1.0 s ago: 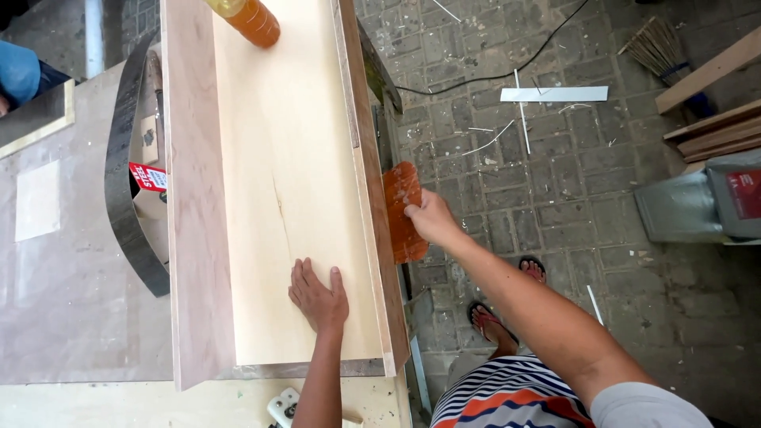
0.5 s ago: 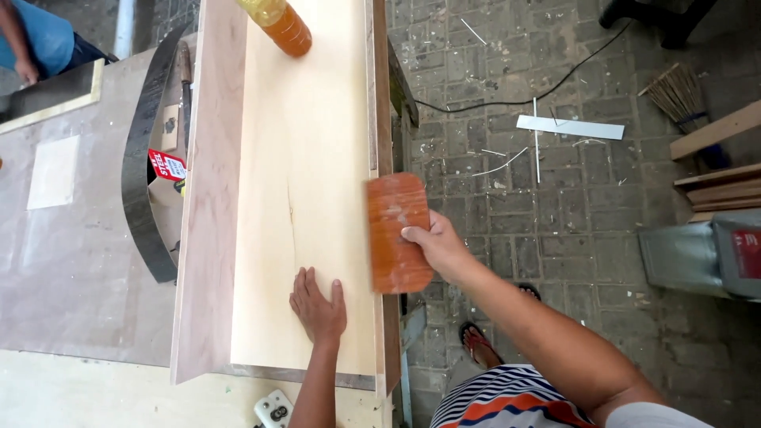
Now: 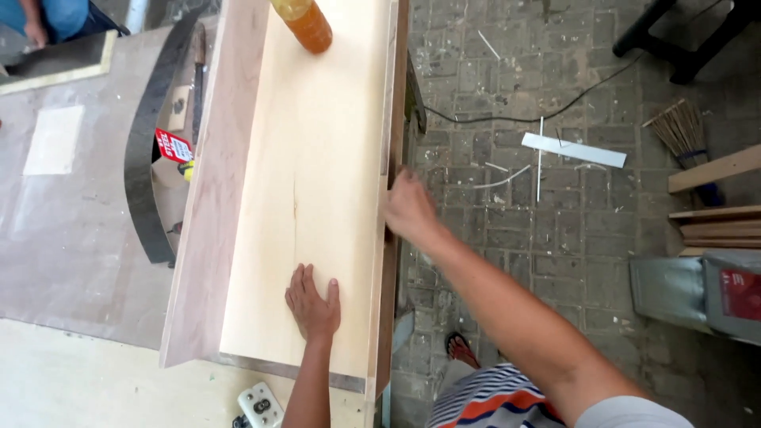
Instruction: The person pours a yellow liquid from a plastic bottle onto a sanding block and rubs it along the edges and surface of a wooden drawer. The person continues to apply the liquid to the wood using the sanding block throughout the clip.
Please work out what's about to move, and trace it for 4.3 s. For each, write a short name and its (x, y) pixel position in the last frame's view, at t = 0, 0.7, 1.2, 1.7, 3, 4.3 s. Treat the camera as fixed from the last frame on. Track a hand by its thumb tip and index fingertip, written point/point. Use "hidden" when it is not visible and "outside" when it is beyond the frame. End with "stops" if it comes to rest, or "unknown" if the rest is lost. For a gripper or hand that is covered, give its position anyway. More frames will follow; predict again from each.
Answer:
orange rectangular glue spreader: (405, 221) (412, 201) (427, 172) (415, 211) (441, 148) (413, 131)
right hand: (390, 199)/(400, 185) (424, 191)/(415, 194) (437, 177)/(435, 168) (420, 216)/(414, 206) (442, 155)/(439, 149) (424, 127)/(422, 120)

